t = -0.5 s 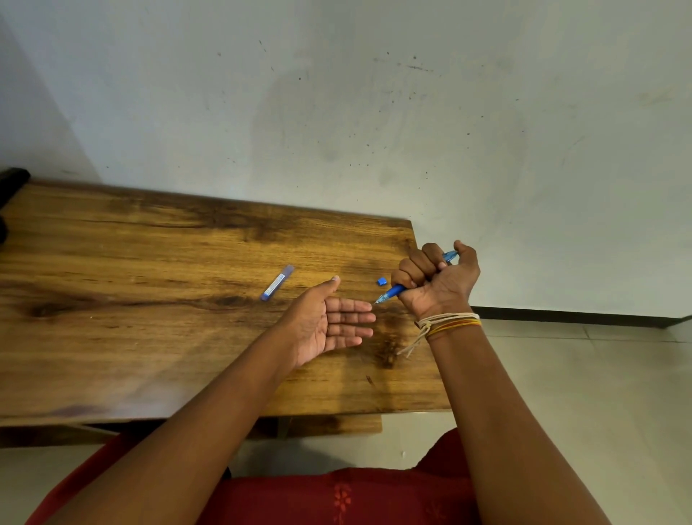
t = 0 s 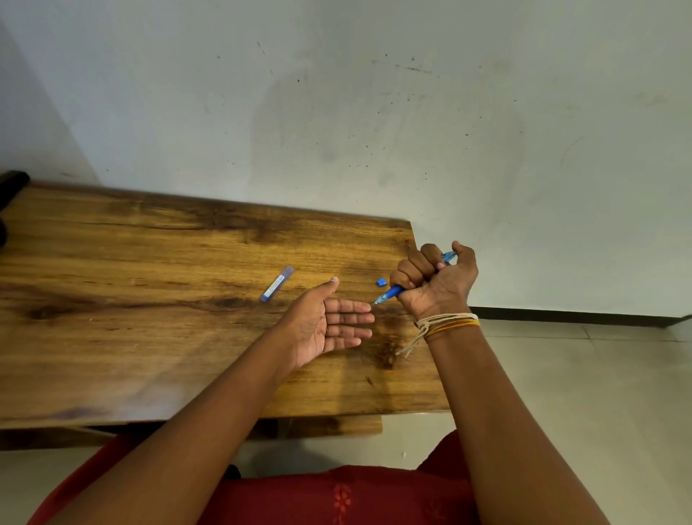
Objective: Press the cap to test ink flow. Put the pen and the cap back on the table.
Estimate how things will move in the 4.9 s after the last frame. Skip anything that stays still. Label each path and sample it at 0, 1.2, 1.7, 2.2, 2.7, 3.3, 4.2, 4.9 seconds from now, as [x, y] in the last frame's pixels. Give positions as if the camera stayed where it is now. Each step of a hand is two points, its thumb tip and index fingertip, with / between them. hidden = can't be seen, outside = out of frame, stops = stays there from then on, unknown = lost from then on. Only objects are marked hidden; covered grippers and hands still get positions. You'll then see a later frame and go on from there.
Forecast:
blue mechanical pen: [415, 278] [407, 270] [406, 256] [398, 256] [393, 253] [382, 260] [337, 298] [342, 303]
clear lead refill tube with white label: [277, 284] [277, 284] hidden hidden hidden hidden [275, 279] [318, 283]
left hand: [337, 280]/[369, 315] [319, 277]/[336, 296] [305, 274]/[320, 287] [303, 249]/[360, 284] [298, 249]/[359, 287] [309, 261]/[341, 288] [277, 283]/[273, 278] [307, 288]/[307, 282]
right hand: [448, 242]/[438, 270] [422, 256]/[420, 256] [422, 250]/[423, 244] [418, 249]/[417, 245] [411, 241]/[409, 236] [392, 243]/[388, 240] [334, 273]/[345, 280] [383, 262]/[384, 275]

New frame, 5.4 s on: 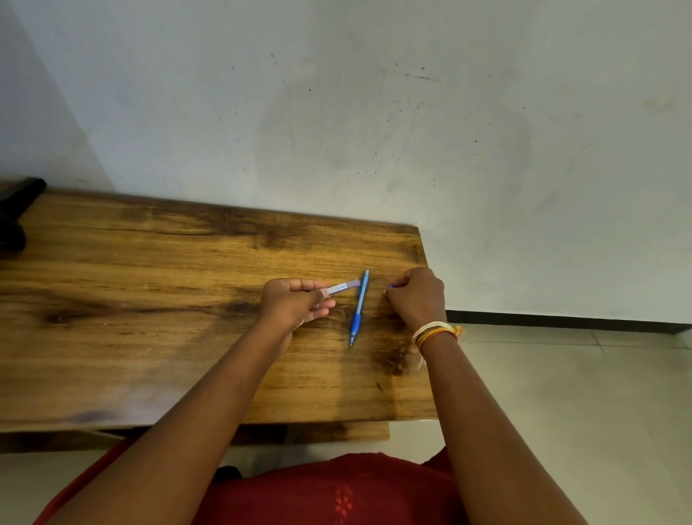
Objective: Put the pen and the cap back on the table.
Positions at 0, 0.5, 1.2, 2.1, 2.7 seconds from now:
blue mechanical pen: [359, 307] [359, 307] [359, 307] [362, 305] [316, 278]
clear lead refill tube with white label: [339, 288] [332, 280] [333, 279] [328, 293] [293, 275]
small blue cap: [375, 279] [354, 271] [355, 272] [333, 274] [292, 256]
left hand: [324, 294]/[328, 289] [316, 288]/[319, 281] [319, 285]/[321, 278] [333, 295]/[326, 303] [296, 275]/[290, 289]
right hand: [389, 286]/[389, 285] [356, 270]/[357, 266] [358, 271]/[358, 270] [361, 287]/[376, 303] [312, 274]/[321, 280]

